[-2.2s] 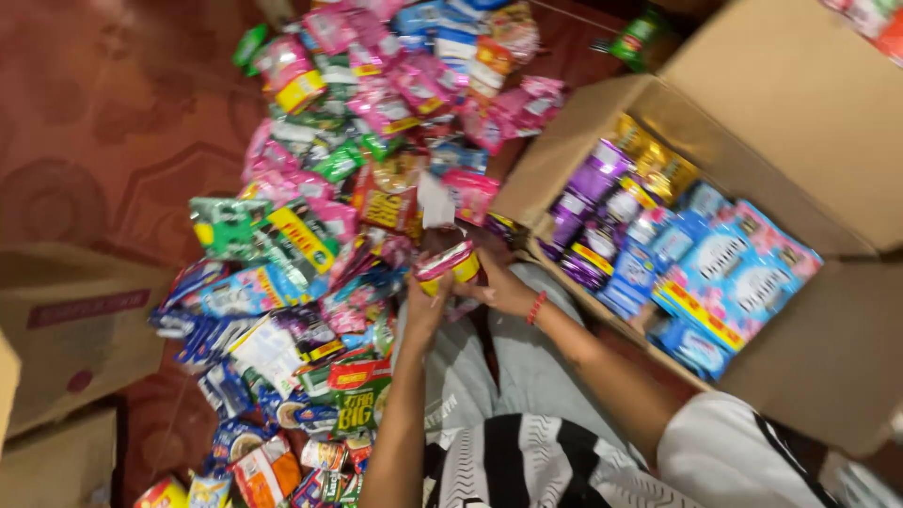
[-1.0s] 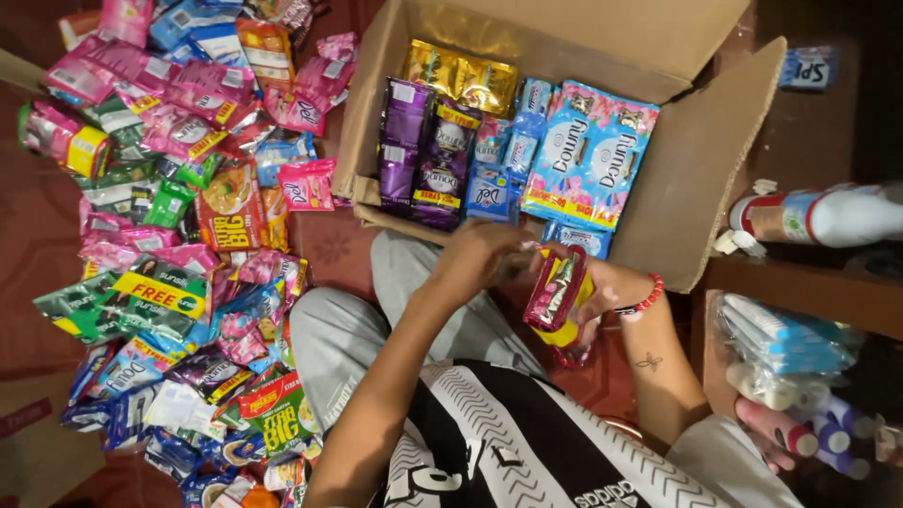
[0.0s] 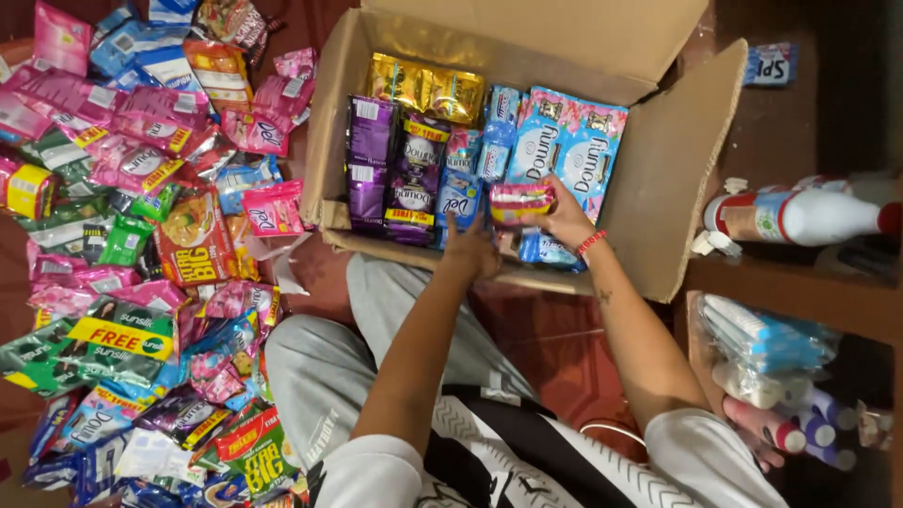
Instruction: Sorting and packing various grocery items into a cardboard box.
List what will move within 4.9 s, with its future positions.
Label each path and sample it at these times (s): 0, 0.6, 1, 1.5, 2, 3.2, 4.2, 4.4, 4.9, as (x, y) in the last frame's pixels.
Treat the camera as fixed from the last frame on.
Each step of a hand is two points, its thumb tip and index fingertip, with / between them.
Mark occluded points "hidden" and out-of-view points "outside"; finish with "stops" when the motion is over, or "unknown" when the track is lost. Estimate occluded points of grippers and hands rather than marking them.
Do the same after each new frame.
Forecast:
maroon sachet bundle with yellow band: (521, 205) (516, 251) (502, 254) (510, 243) hidden (502, 259) stops
pink Downy sachet bundle: (240, 299) (240, 299) (240, 299) (240, 299) (240, 299) (287, 305) (277, 328) (276, 308) (259, 327)
left hand: (503, 259)/(495, 241) (486, 265)/(478, 252) (489, 265)/(483, 254) (492, 255)/(491, 232) (484, 261)/(479, 247) (225, 345)/(224, 318) (172, 433)/(80, 422) (212, 405)/(162, 367) (139, 427)/(137, 382)
right hand: (520, 214)/(532, 185) (518, 250)/(504, 216) (509, 255)/(508, 234) (497, 246)/(494, 223) (506, 245)/(505, 228) (256, 349)/(253, 350) (205, 382)/(196, 357) (232, 377)/(218, 318) (237, 383)/(189, 331)

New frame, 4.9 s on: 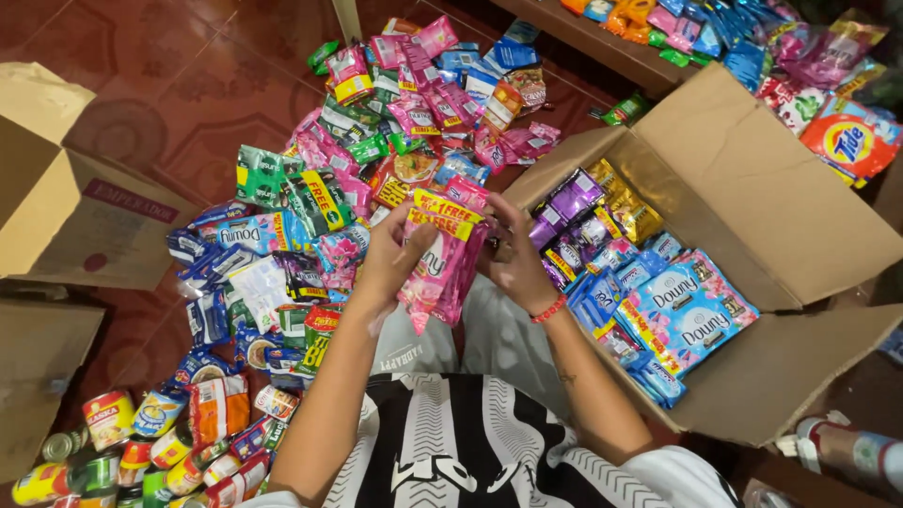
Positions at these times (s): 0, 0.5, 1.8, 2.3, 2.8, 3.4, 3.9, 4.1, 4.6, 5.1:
pink Downy sachet bundle: (440, 257) (423, 236) (608, 321) (742, 435) (709, 387) (665, 382) (654, 386) (649, 382) (663, 389) (663, 389)
pink Del sachet pack: (467, 193) (467, 193) (467, 193) (467, 193) (467, 193) (467, 193) (467, 193) (467, 193) (467, 193) (488, 253)
left hand: (435, 227)/(438, 207) (380, 197)/(391, 193) (610, 294)/(587, 287) (701, 373)/(707, 367) (638, 376)/(639, 371) (631, 373)/(629, 370) (625, 364)/(623, 359) (621, 367)/(616, 365) (539, 316)/(554, 299) (446, 274)/(454, 265)
right hand: (469, 258)/(490, 203) (460, 243)/(461, 235) (621, 317)/(628, 289) (792, 436)/(751, 404) (714, 371)/(722, 368) (646, 383)/(654, 351) (638, 400)/(646, 357) (628, 392)/(646, 355) (592, 294)/(607, 266) (486, 259)/(518, 225)

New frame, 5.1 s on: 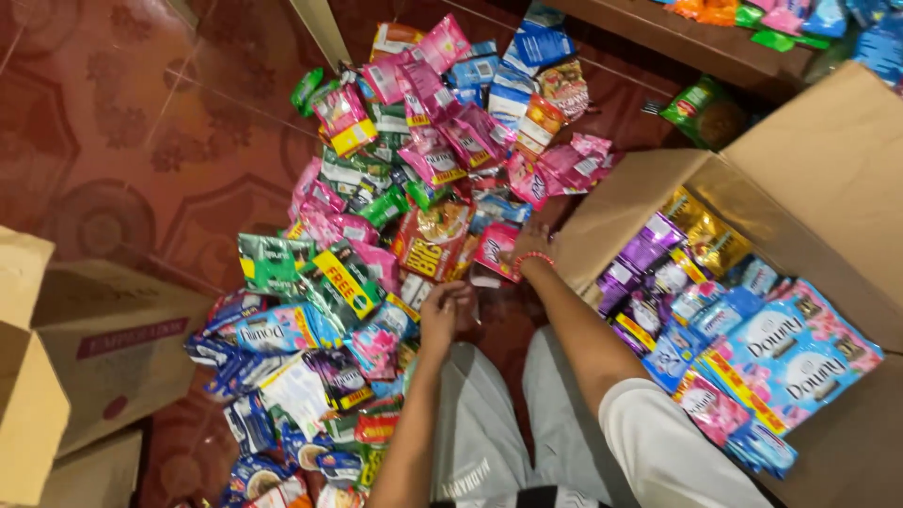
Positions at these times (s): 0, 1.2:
pink Del sachet pack: (499, 250) (472, 281)
left hand: (453, 296)/(462, 283) (454, 260)/(460, 252)
right hand: (498, 258)/(530, 213) (528, 215)/(530, 203)

